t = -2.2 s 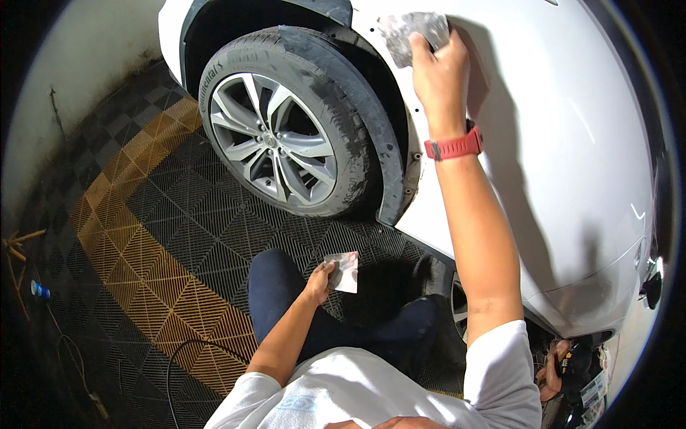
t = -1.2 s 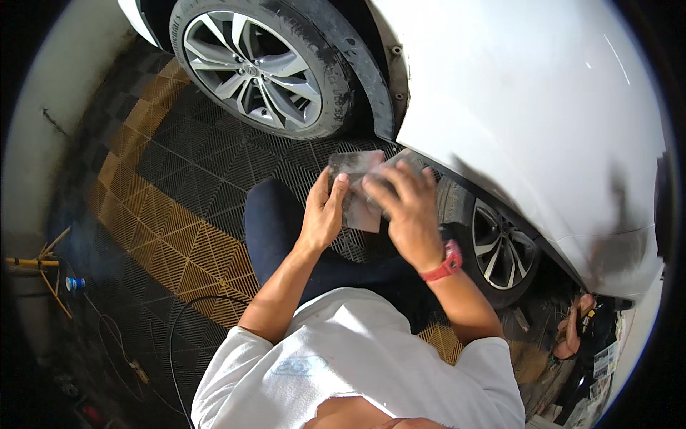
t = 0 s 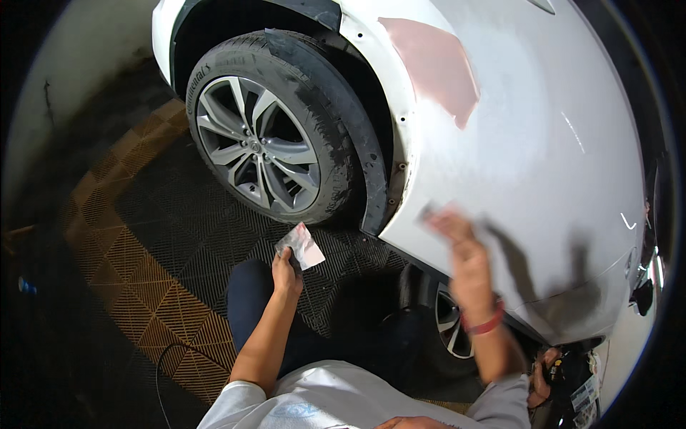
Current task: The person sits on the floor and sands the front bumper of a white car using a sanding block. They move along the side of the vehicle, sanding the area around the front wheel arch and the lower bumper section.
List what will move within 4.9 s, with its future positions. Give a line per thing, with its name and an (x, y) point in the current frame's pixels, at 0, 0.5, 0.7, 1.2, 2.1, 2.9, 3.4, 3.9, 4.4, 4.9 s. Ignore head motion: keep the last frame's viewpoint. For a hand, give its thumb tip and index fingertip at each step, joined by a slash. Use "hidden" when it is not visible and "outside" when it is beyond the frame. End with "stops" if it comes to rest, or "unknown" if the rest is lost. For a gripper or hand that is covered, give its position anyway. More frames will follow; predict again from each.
dark metal putty spreader: (439, 218) outside outside outside outside outside outside outside outside outside
metal spreader with pink filler: (301, 247) (332, 270) (335, 269) (337, 268) (336, 268) (335, 269) (333, 268) stops
left hand: (287, 248)/(291, 241) (320, 264)/(325, 262) (322, 263)/(327, 261) (324, 264)/(328, 261) (321, 263)/(327, 261) (321, 264)/(324, 262) (320, 263)/(323, 261) (319, 263)/(322, 262) (319, 262)/(322, 261) (315, 263)/(316, 262)
right hand: (456, 249)/(429, 227) (485, 12)/(436, 22) (450, 7)/(410, 24) (443, 8)/(416, 17) outside/(404, 16) outside/(440, 13) (408, 10)/(376, 14) outside/(389, 2) outside (452, 12)/outside

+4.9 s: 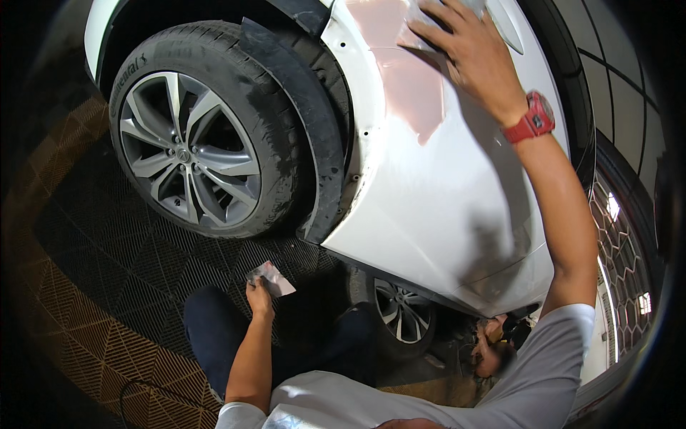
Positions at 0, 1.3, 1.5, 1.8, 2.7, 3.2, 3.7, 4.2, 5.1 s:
dark metal putty spreader: (437, 19) (338, 287) (363, 263) (353, 268) (414, 22) (413, 20) (420, 11) (421, 16) (427, 18)
metal spreader with pink filler: (271, 280) (302, 262) (300, 258) (295, 252) (280, 282) stops
left hand: (257, 276)/(257, 274) (289, 258)/(290, 245) (288, 254)/(280, 241) (276, 253)/(272, 241) (266, 278)/(268, 274) (263, 276)/(265, 274) stops
right hand: (448, 43)/(420, 23) (349, 304)/(339, 286) (368, 282)/(354, 260) (356, 294)/(331, 288) (449, 42)/(402, 53) (448, 35)/(402, 49) (446, 37)/(408, 41) (454, 28)/(411, 36) (457, 32)/(413, 34)

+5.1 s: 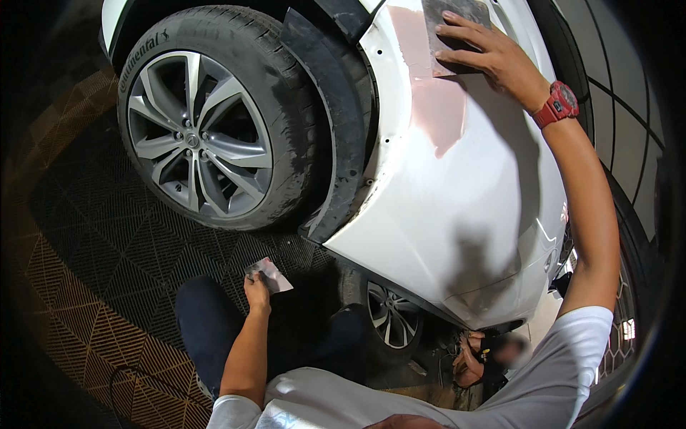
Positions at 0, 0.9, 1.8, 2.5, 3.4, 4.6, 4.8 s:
dark metal putty spreader: (457, 36) (460, 40) (338, 282) (467, 216) (406, 21) (454, 144) (452, 178)
metal spreader with pink filler: (269, 277) (268, 277) (304, 265) (264, 253) (268, 276) (264, 275) (256, 274)
left hand: (255, 272)/(256, 269) (256, 271)/(255, 269) (295, 264)/(287, 257) (250, 254)/(257, 245) (256, 270)/(260, 268) (251, 269)/(253, 267) (243, 268)/(244, 264)
right hand: (482, 54)/(442, 50) (479, 65)/(442, 52) (336, 308)/(318, 299) (481, 228)/(477, 205) (423, 29)/(406, 9) (458, 161)/(431, 140) (449, 200)/(431, 176)

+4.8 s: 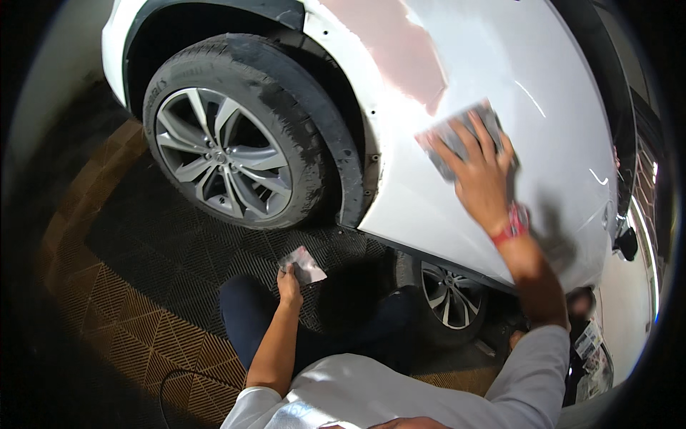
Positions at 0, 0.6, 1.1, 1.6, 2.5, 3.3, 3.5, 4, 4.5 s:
dark metal putty spreader: (462, 138) (372, 279) (390, 243) (514, 142) (424, 30) (402, 22) (405, 21) (394, 18) (453, 33)
metal spreader with pink filler: (303, 266) (307, 249) (321, 246) (308, 263) (316, 266) stops
left hand: (290, 261)/(292, 258) (297, 249)/(294, 240) (306, 244)/(302, 235) (294, 263)/(299, 259) (303, 262)/(308, 261) stops
right hand: (467, 164)/(435, 141) (379, 296)/(354, 291) (397, 263)/(369, 250) (510, 163)/(504, 132) (440, 55)/(411, 65) (428, 35)/(395, 50) (432, 35)/(403, 47) (423, 27)/(388, 46) (472, 59)/(437, 65)

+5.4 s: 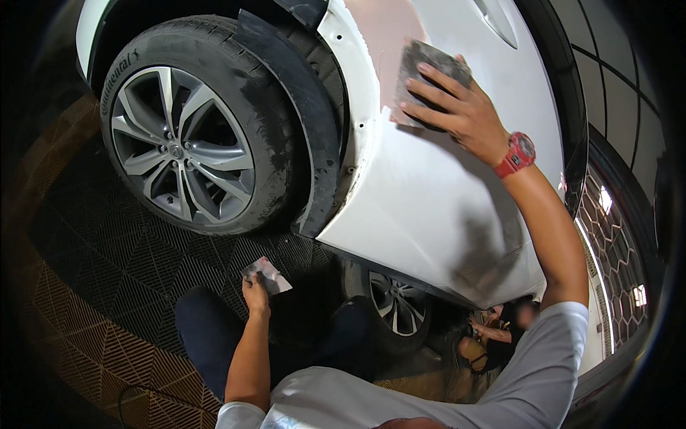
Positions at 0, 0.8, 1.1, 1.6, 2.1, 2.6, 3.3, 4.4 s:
dark metal putty spreader: (431, 85) (438, 115) (418, 93) (452, 113) (417, 90) (459, 143) (357, 279) (361, 0)
metal spreader with pink filler: (267, 277) (263, 278) (266, 278) (265, 278) (265, 280) (262, 278) (279, 256) (267, 273)
left hand: (252, 274)/(252, 270) (251, 273)/(253, 271) (253, 273)/(254, 271) (251, 273)/(253, 271) (252, 275)/(254, 273) (249, 274)/(251, 271) (267, 260)/(268, 246) (253, 270)/(258, 266)
right hand: (438, 112)/(409, 107) (438, 145)/(418, 131) (418, 124)/(400, 112) (441, 140)/(424, 127) (416, 121)/(397, 108) (459, 167)/(441, 156) (361, 301)/(334, 297) (377, 7)/outside

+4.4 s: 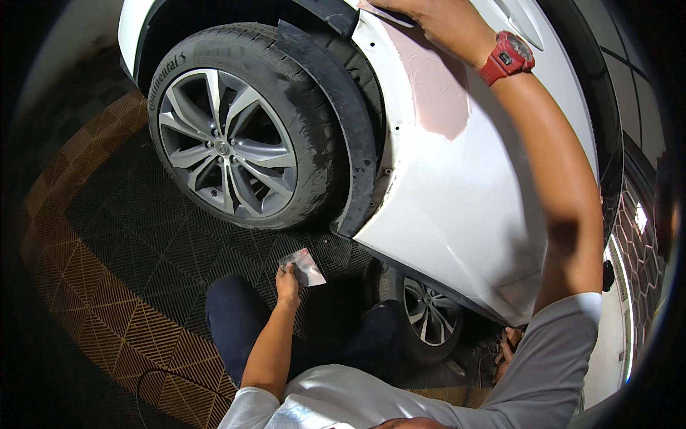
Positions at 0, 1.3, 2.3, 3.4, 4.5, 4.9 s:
dark metal putty spreader: (388, 9) (476, 163) (376, 289) (451, 31) (496, 157) (386, 283)
metal spreader with pink filler: (302, 268) (295, 271) (328, 259) (297, 272) (294, 276) (350, 284)
left hand: (289, 263)/(294, 261) (281, 264)/(284, 262) (317, 252)/(320, 244) (287, 266)/(290, 264) (283, 268)/(284, 266) (343, 275)/(342, 269)
right hand: (403, 14)/(380, 2) (478, 187)/(453, 171) (392, 292)/(383, 274) (454, 41)/(438, 25) (493, 175)/(469, 163) (385, 302)/(369, 287)

